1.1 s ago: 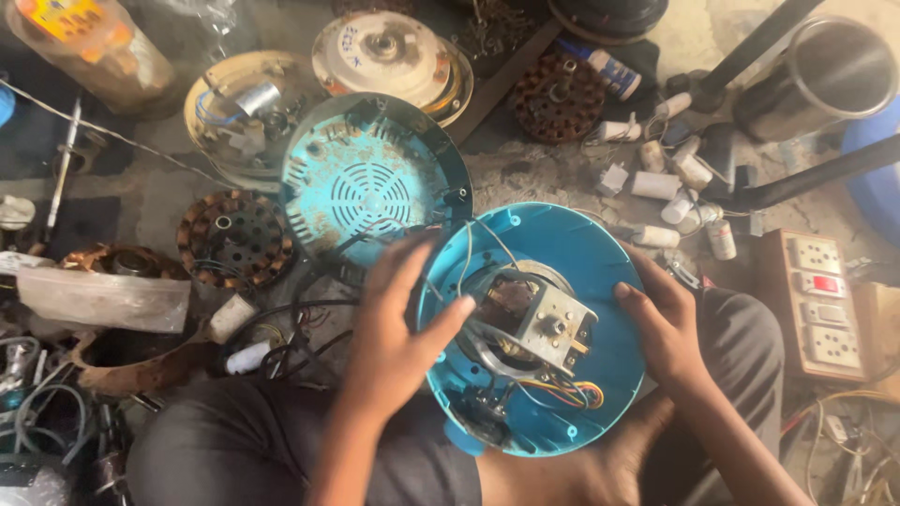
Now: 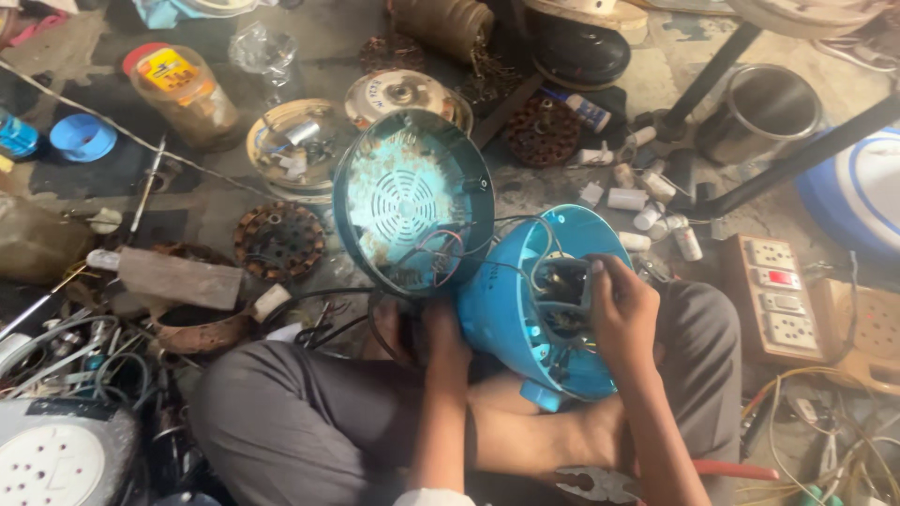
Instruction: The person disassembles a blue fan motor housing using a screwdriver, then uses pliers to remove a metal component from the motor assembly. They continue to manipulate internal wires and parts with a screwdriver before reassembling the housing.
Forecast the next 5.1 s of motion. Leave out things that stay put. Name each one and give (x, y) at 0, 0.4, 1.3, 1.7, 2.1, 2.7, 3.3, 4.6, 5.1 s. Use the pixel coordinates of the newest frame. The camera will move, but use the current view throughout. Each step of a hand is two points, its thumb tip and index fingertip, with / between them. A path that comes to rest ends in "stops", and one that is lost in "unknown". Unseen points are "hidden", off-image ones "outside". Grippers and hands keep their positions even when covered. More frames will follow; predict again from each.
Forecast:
blue motor housing: (546, 306) (562, 328) (598, 356) (617, 375) (558, 351) (552, 341) (620, 342) (613, 348) (608, 360)
blue and black vented base cover: (413, 205) (637, 168) (720, 396) (746, 402) (731, 397) (717, 383) (761, 392) (729, 395) (744, 413)
left hand: (445, 290)/(453, 284) (507, 272)/(484, 263) (776, 435)/(733, 350) (708, 499)/(601, 399) (675, 498)/(590, 418) (798, 336)/(724, 215) (775, 440)/(707, 393) (649, 345)/(651, 334) (625, 367)/(631, 352)
right hand: (600, 265)/(591, 259) (632, 292)/(611, 295) (635, 380)/(600, 355) (625, 384)/(589, 353) (631, 378)/(596, 348) (626, 367)/(592, 337) (618, 358)/(587, 332) (589, 347)/(560, 332) (598, 350)/(568, 337)

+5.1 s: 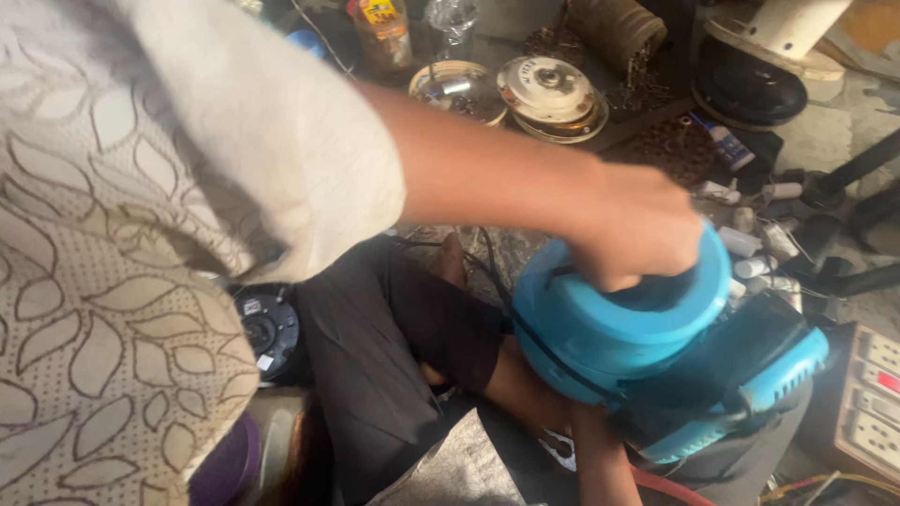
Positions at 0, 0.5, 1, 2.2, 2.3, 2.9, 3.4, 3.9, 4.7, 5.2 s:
blue motor housing: (622, 312) (597, 302) (582, 294) (582, 238) (583, 242) (562, 203) (554, 189) (563, 143) stops
blue and black vented base cover: (734, 379) (709, 361) (683, 359) (705, 251) (703, 234) (614, 149) (584, 95) stops
left hand: (623, 264)/(635, 256) (597, 265)/(603, 257) (583, 262)/(593, 258) (531, 163)/(550, 169) (531, 177)/(551, 199) (489, 169)/(516, 178) (489, 181)/(496, 185) (475, 116)/(478, 111) (567, 172)/(557, 165) (594, 281)/(584, 229)
right hand: (617, 307)/(593, 291) (621, 311)/(596, 296) (627, 315)/(601, 302) (721, 226)/(691, 221) (711, 229)/(684, 228) (633, 155)/(625, 159) (631, 135)/(615, 133) (672, 281)/(675, 276) (617, 277)/(615, 267) (704, 299)/(631, 254)

